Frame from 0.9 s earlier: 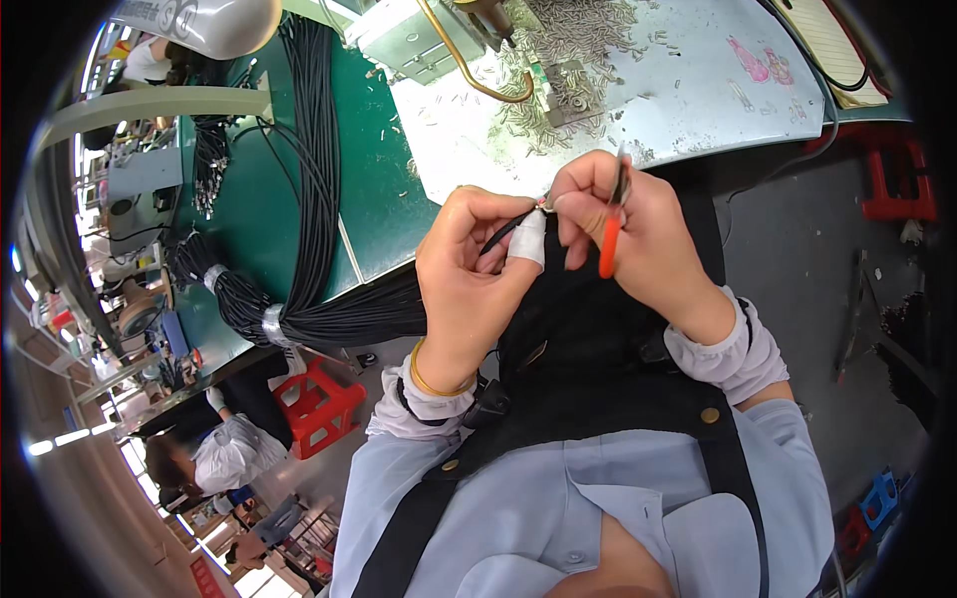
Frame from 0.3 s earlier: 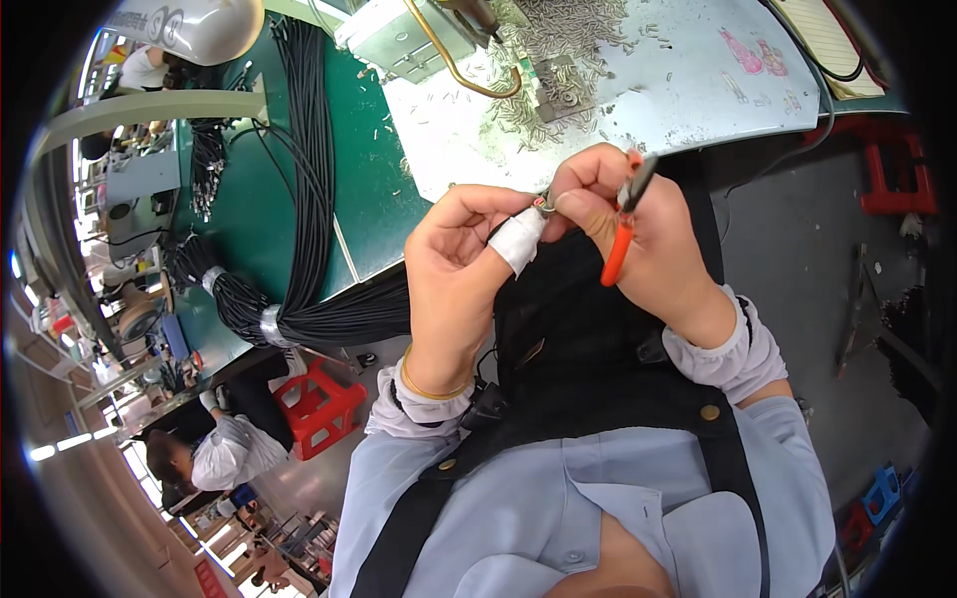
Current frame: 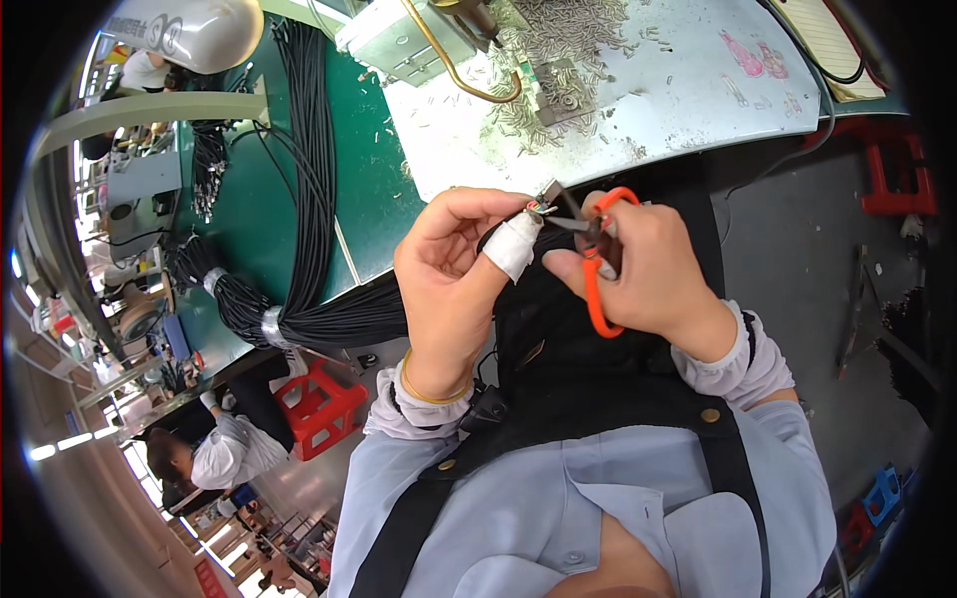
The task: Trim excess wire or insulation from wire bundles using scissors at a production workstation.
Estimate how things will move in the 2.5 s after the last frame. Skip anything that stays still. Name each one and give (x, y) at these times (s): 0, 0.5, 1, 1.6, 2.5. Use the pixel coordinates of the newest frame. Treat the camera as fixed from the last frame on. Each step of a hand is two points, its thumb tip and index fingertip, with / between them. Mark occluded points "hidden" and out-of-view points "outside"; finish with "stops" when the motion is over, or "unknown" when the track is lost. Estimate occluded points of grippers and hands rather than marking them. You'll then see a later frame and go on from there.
orange-handled scissors: (597, 247) (621, 222) (567, 64) (568, 61) (432, 322)
black cable with metal connector: (498, 229) (495, 180) (472, 183) (470, 185) hidden
left hand: (524, 234)/(512, 198) (506, 158)/(509, 131) (488, 92)/(490, 85) (494, 93)/(493, 83) (335, 181)/(293, 169)
right hand: (561, 261)/(598, 247) (567, 228)/(596, 245) (532, 70)/(549, 87) (534, 67)/(541, 81) unknown

